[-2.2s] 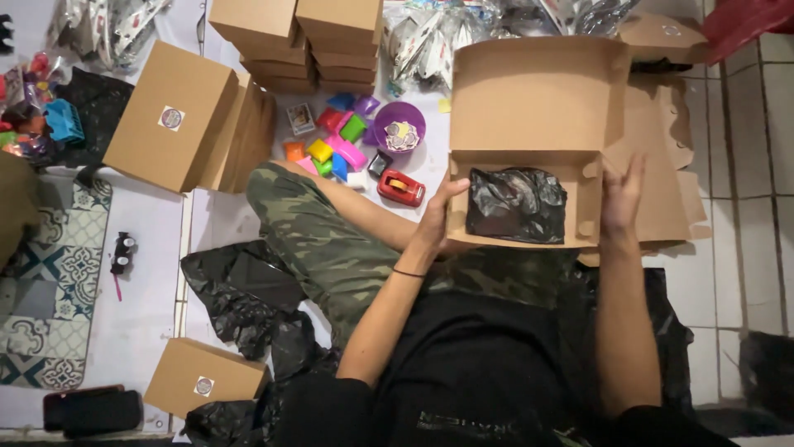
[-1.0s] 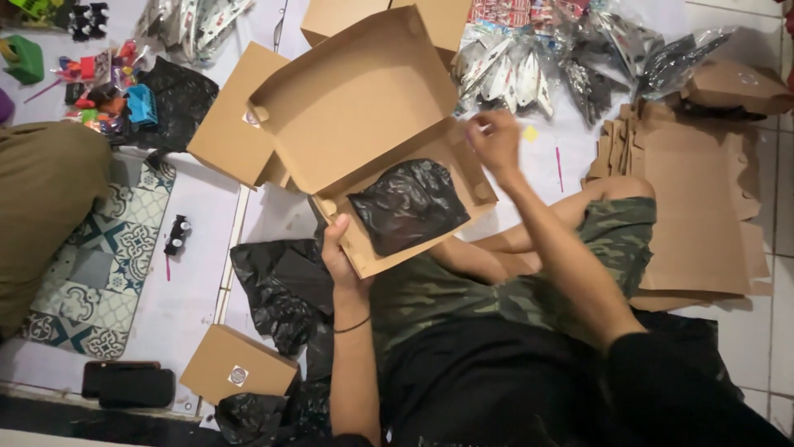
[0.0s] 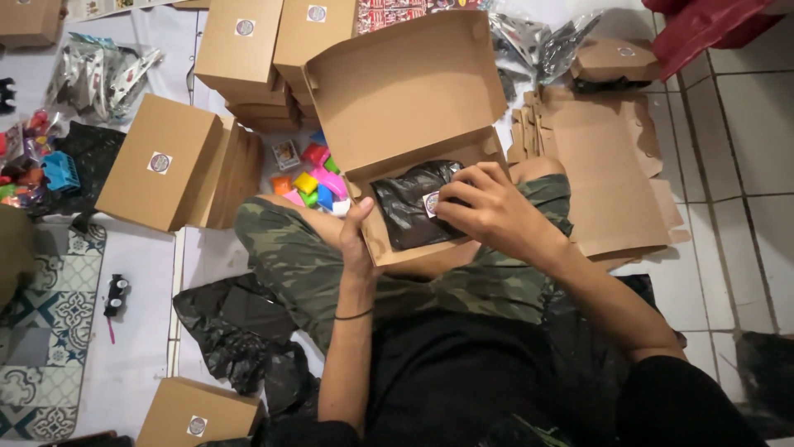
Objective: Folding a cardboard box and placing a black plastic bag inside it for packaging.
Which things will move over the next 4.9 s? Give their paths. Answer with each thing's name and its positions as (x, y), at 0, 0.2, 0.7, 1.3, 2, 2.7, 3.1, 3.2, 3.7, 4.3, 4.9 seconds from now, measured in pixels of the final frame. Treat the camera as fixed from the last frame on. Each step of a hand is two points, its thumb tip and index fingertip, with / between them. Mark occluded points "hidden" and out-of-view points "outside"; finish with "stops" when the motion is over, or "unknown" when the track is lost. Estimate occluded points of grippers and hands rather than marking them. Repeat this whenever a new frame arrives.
brown cardboard box with lid: (412, 147) (413, 146) (430, 153) (445, 176) (440, 185) (430, 154) (442, 136) (445, 133) (451, 118) (455, 94) (445, 87)
black plastic bag packet: (417, 204) (420, 204) (433, 212) (434, 213) hidden hidden hidden hidden hidden hidden hidden
left hand: (366, 198)/(375, 177) (365, 193)/(376, 172) (374, 202)/(375, 172) (356, 192)/(378, 169) (323, 173)/(383, 161) (335, 159)/(379, 150) (343, 144)/(378, 129) (348, 145)/(378, 128) (355, 142)/(378, 123) (362, 146)/(357, 109) (345, 153)/(361, 137)
right hand: (438, 210)/(439, 212) (449, 209)/(454, 208) (541, 121)/(535, 107) (530, 156)/(523, 121) (520, 175)/(516, 143) (500, 185)/(521, 166) (450, 225)/(487, 204) (413, 238)/(446, 212) (405, 210)/(432, 205) (440, 187)/(456, 189) (443, 185)/(452, 188)

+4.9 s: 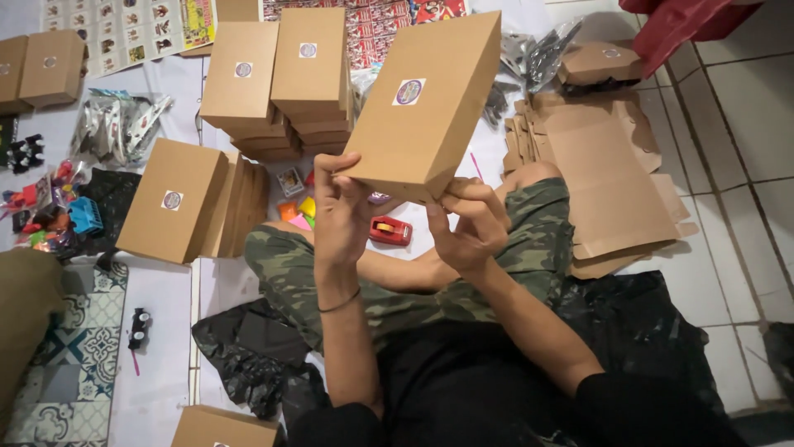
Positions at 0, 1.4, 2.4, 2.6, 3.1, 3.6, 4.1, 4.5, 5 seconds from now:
brown cardboard box with lid: (424, 107) (420, 177) (426, 207) (424, 219) (377, 234) (336, 241) (324, 238) (322, 245) (319, 245)
left hand: (336, 177)/(352, 160) (347, 216)/(336, 205) (387, 215)/(344, 185) (391, 228)/(351, 204) (396, 296)/(349, 259) (347, 287)/(345, 253) (332, 282)/(334, 252) stops
right hand: (429, 199)/(438, 201) (526, 152)/(501, 128) (507, 206)/(498, 209) (496, 210)/(491, 219) (434, 203)/(437, 213) (377, 176)/(383, 208) (392, 226)/(402, 227) stops

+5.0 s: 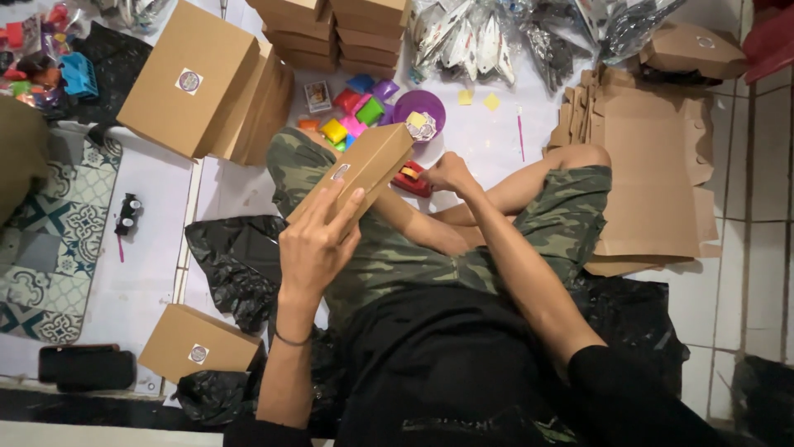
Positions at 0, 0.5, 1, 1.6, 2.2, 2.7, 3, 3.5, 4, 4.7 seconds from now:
brown cardboard box with lid: (354, 176) (354, 173) (355, 174) (361, 171) (411, 150) (458, 132) (461, 129) (466, 122) (474, 118) (489, 135)
piece of clear tape: hidden hidden (434, 182) (436, 184) (465, 167) (486, 182) (482, 177) (476, 174) (488, 171) hidden
left hand: (353, 221)/(365, 194) (353, 217)/(363, 194) (354, 218)/(363, 192) (356, 213)/(365, 189) (396, 205)/(409, 178) (436, 190)/(456, 168) (442, 189)/(463, 167) (450, 187)/(481, 168) (472, 193)/(502, 176) (495, 210)/(515, 193)
right hand: (417, 172)/(428, 181) (426, 175)/(430, 178) (432, 182)/(442, 177) (434, 190)/(440, 182) (467, 170)/(476, 155) (506, 178)/(494, 182) (485, 177)/(486, 159) (479, 170)/(501, 179) (492, 171)/(512, 180) (501, 178)/(512, 182)

